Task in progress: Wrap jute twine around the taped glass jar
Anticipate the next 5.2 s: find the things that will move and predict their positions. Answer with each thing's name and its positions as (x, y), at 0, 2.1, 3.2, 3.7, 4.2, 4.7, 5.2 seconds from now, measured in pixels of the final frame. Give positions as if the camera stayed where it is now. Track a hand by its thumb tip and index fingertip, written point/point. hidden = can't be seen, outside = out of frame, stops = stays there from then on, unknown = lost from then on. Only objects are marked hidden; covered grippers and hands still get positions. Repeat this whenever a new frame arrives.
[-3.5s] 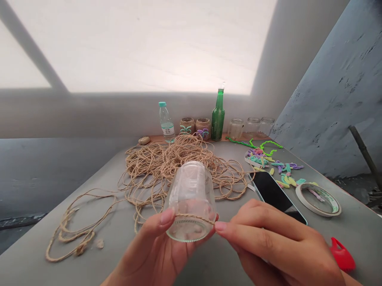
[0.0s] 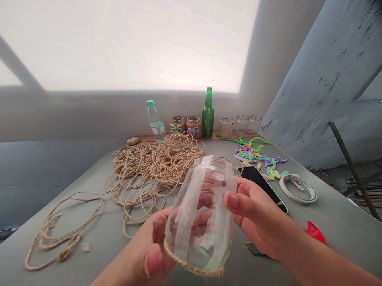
taped clear glass jar: (202, 216) (206, 199) (202, 194) (206, 196) (210, 197) (215, 199) (211, 197)
long jute twine strand: (188, 267) (208, 213) (199, 210) (197, 215) (195, 222) (192, 229) (193, 227)
left hand: (159, 251)/(215, 206) (202, 237)/(200, 249) (192, 230)/(181, 200) unknown
right hand: (221, 197)/(203, 191) (224, 169)/(199, 174) (229, 168)/(198, 172) (225, 173)/(196, 176) (229, 170)/(201, 172) (230, 167)/(196, 176) (228, 167)/(196, 175)

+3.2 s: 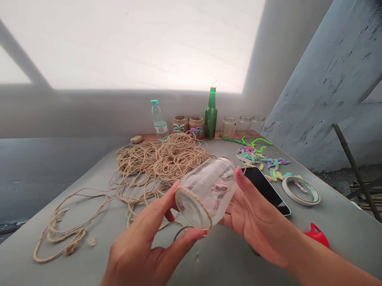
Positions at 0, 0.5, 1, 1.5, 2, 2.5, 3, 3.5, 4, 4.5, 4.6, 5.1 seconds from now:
taped clear glass jar: (206, 193) (210, 195) (214, 195) (218, 198) (214, 196) (218, 194) (220, 190) (219, 193) (221, 199) (224, 201) (224, 201) (225, 208)
long jute twine strand: (203, 208) (201, 214) (199, 220) (197, 226) (197, 224) (202, 224) (206, 223) (208, 226) (207, 231) (205, 232) (205, 233) (206, 243)
right hand: (233, 168)/(202, 171) (229, 172)/(200, 175) (233, 169)/(205, 171) (234, 167)/(200, 175) (232, 167)/(200, 174) (232, 163)/(204, 169) (233, 161)/(207, 166) (231, 164)/(203, 174) (229, 165)/(202, 184) (228, 167)/(208, 191) (227, 166)/(208, 193) (225, 169)/(201, 194)

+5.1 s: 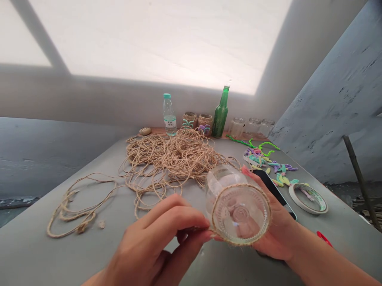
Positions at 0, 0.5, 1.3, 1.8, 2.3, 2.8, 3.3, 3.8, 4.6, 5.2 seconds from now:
taped clear glass jar: (237, 205) (239, 211) (233, 210) (225, 204) (226, 203) (226, 196) (229, 186) (231, 180) (230, 187) (227, 198)
long jute twine strand: (220, 236) (215, 240) (225, 243) (215, 241) (210, 237) (206, 223) (199, 211) (209, 217) (219, 222) (222, 242)
left hand: (196, 227)/(208, 232) (199, 234)/(206, 241) (196, 241)/(197, 255) (190, 225)/(198, 235) (189, 218)/(196, 227) (198, 217)/(202, 225) (198, 205)/(205, 200) (210, 251)/(212, 204) (220, 228)/(216, 192) (211, 217)/(219, 192)
right hand: (239, 167)/(212, 189) (241, 171)/(210, 188) (242, 184)/(217, 194) (235, 198)/(216, 183) (233, 203)/(219, 176) (232, 204)/(224, 173) (229, 198)/(231, 163) (228, 195)/(236, 159) (245, 180)/(224, 166) (247, 184)/(221, 170)

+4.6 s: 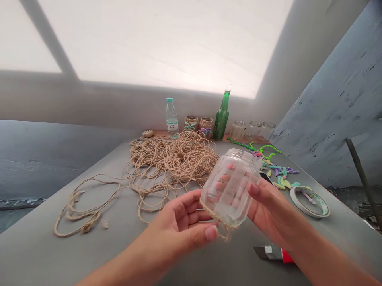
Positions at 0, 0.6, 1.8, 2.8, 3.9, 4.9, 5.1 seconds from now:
taped clear glass jar: (230, 188) (227, 199) (195, 176) (198, 179) (196, 184) stops
long jute twine strand: (220, 222) (223, 242) (205, 212) (210, 207) (204, 215) (202, 217) (200, 216)
left hand: (221, 227)/(217, 193) (213, 216)/(220, 193) (191, 189)/(208, 184) (192, 189)/(213, 191) (179, 189)/(211, 191) (174, 188)/(211, 189) (175, 188)/(211, 186)
right hand: (245, 182)/(225, 168) (246, 185)/(222, 172) (213, 220)/(213, 211) (228, 205)/(227, 220) (220, 218)/(214, 238) (211, 229)/(208, 227) (213, 229)/(215, 218)

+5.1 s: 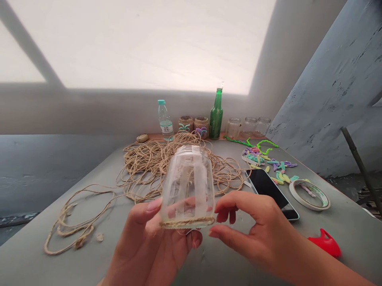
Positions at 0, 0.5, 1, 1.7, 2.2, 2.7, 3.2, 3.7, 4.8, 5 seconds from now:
taped clear glass jar: (189, 188) (189, 186) (192, 189) (206, 200) (212, 200) (219, 196) stops
long jute twine strand: (196, 222) (198, 217) (194, 219) (202, 234) (207, 226) (204, 211) (202, 204) (201, 213) (205, 221) (208, 225)
left hand: (166, 195)/(205, 190) (173, 194)/(207, 191) (176, 195)/(205, 188) (183, 199)/(221, 203) (199, 284)/(226, 242) (227, 247)/(221, 255) (214, 236)/(217, 239) (207, 226)/(209, 235) (187, 228)/(192, 241) (182, 229)/(191, 240)
right hand: (210, 235)/(212, 222) (213, 227)/(207, 227) (218, 196)/(209, 188) (227, 200)/(199, 209) (237, 192)/(200, 203) (244, 185)/(209, 187) (239, 176)/(207, 178) (239, 174)/(207, 180) (236, 180)/(209, 188) (237, 180)/(207, 195)

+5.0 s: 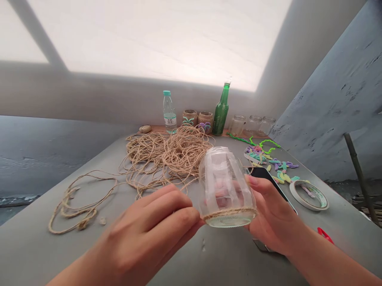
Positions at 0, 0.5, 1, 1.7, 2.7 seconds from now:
long jute twine strand: (212, 215) (211, 222) (213, 227) (209, 225) (201, 210)
left hand: (187, 217)/(196, 228) (184, 225)/(202, 233) (188, 219)/(199, 231) (189, 215)/(196, 223) (190, 215)/(191, 224)
right hand: (244, 174)/(212, 186) (237, 178)/(210, 189) (234, 184)/(214, 184) (232, 189)/(217, 177) (223, 217)/(226, 169)

